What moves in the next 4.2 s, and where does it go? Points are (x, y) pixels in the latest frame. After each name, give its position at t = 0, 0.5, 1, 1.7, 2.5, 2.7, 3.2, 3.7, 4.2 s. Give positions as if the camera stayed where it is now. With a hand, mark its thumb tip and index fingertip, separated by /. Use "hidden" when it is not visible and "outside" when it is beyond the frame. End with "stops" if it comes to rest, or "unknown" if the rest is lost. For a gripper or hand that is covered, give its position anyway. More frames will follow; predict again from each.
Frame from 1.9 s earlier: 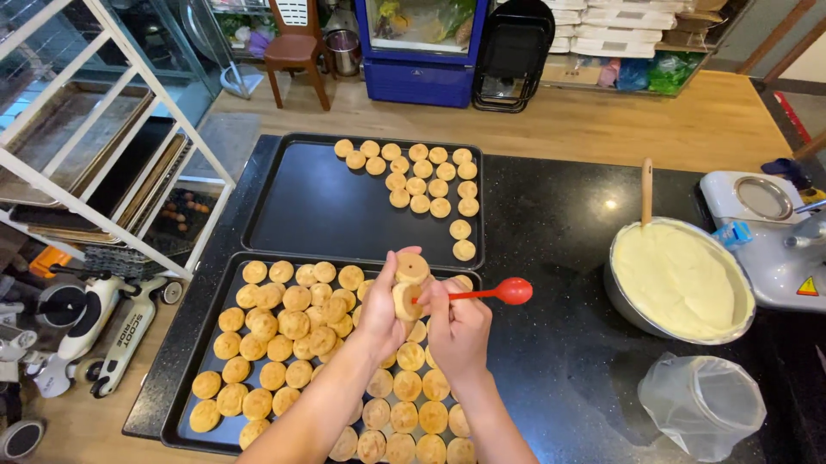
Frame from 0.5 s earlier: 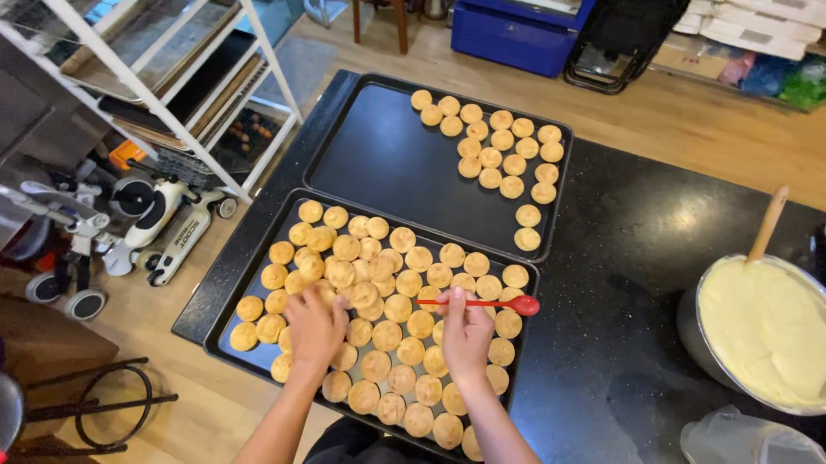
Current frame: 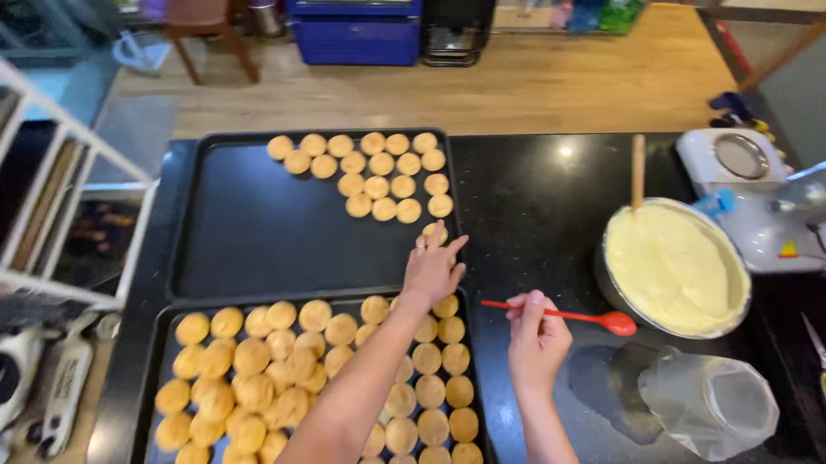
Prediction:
red long-handled plastic spoon: (568, 316) (566, 303) (560, 277) (486, 343) (467, 374) (469, 397) (438, 371) (394, 362) (454, 308)
pair of round golden pastries: (435, 241) (438, 230) (417, 263) (397, 323) (393, 329) (391, 332) (367, 344) (345, 381) hidden
left hand: (461, 265)/(466, 237) (453, 245)/(448, 215) (405, 229)/(433, 228) (379, 293)/(413, 285) (372, 298)/(406, 289) (362, 299)/(396, 291) (338, 330)/(364, 321) (317, 359)/(327, 353) (356, 323)/(333, 310)
right hand: (538, 295)/(510, 305) (540, 285)/(512, 294) (525, 254)/(491, 267) (435, 309)/(411, 326) (417, 364)/(407, 382) (417, 379)/(400, 384) (396, 366)/(381, 388) (358, 368)/(350, 397) (426, 301)/(406, 321)

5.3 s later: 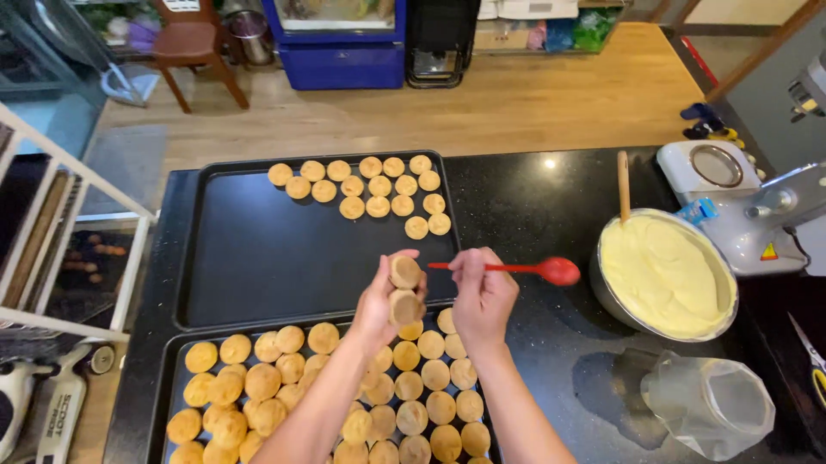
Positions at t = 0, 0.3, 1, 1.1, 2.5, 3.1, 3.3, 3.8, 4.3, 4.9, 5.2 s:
red long-handled plastic spoon: (511, 268) (480, 291) (495, 302) (530, 328) (453, 347) (528, 305) (557, 308) (534, 272) (504, 330) (603, 418) (514, 418)
pair of round golden pastries: (404, 289) (407, 323) (433, 366) (418, 351) (390, 368) hidden hidden hidden hidden hidden hidden
pair of round golden pastries: (427, 226) (427, 226) (427, 226) (427, 226) (427, 226) (427, 226) (438, 224) (437, 265) (436, 330) (420, 346) (424, 358)
left hand: (384, 255)/(415, 253) (387, 285)/(423, 280) (423, 331)/(448, 318) (389, 317)/(423, 308) (360, 343)/(391, 334) (427, 254)/(415, 222) (451, 236)/(447, 210) (423, 241)/(441, 236) (420, 311)/(449, 292) (393, 317)/(425, 306) (396, 327)/(429, 316)
right hand: (476, 251)/(448, 271) (438, 283)/(423, 318) (457, 310)/(441, 340) (493, 314)/(464, 341) (427, 348)/(411, 380) (507, 292)/(482, 307) (539, 293)/(511, 306) (510, 257)/(485, 273) (461, 307)/(443, 332) (556, 389)/(512, 406) (465, 403)/(447, 417)

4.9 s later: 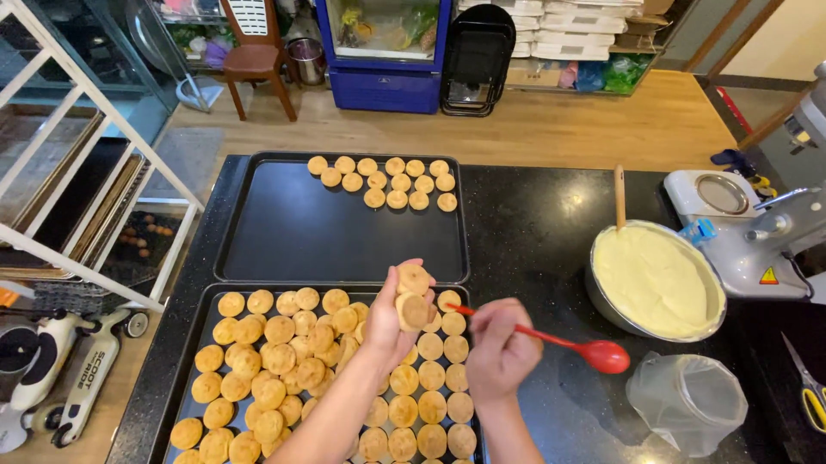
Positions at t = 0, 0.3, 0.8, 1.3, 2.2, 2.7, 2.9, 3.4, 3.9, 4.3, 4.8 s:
red long-handled plastic spoon: (545, 336) (477, 338) (463, 352) (454, 301) (499, 256) (476, 222) (483, 241) (473, 272) (458, 255) (443, 282) (438, 317)
pair of round golden pastries: (413, 296) (414, 304) (403, 306) (351, 322) hidden hidden hidden hidden hidden hidden hidden
pair of round golden pastries: (376, 189) (376, 189) (376, 189) (376, 189) (373, 196) (385, 234) (393, 257) (398, 294) (404, 289) (397, 294) (382, 290)
left hand: (392, 266)/(421, 263) (393, 272)/(422, 269) (379, 278)/(405, 275) (344, 335)/(330, 330) (393, 204)/(382, 184) (376, 209)/(396, 204) (380, 225)/(408, 213) (386, 261)/(415, 247) (396, 276)/(411, 254) (382, 269)/(402, 258) (361, 265)/(386, 254)
right hand: (509, 309)/(475, 328) (438, 318)/(423, 335) (432, 328)/(412, 341) (433, 294)/(414, 313) (483, 245)/(464, 258) (451, 212)/(431, 231) (443, 226)/(422, 240) (422, 263)/(410, 291) (421, 251)/(414, 281) (407, 264)/(397, 286) (392, 302)/(381, 316)

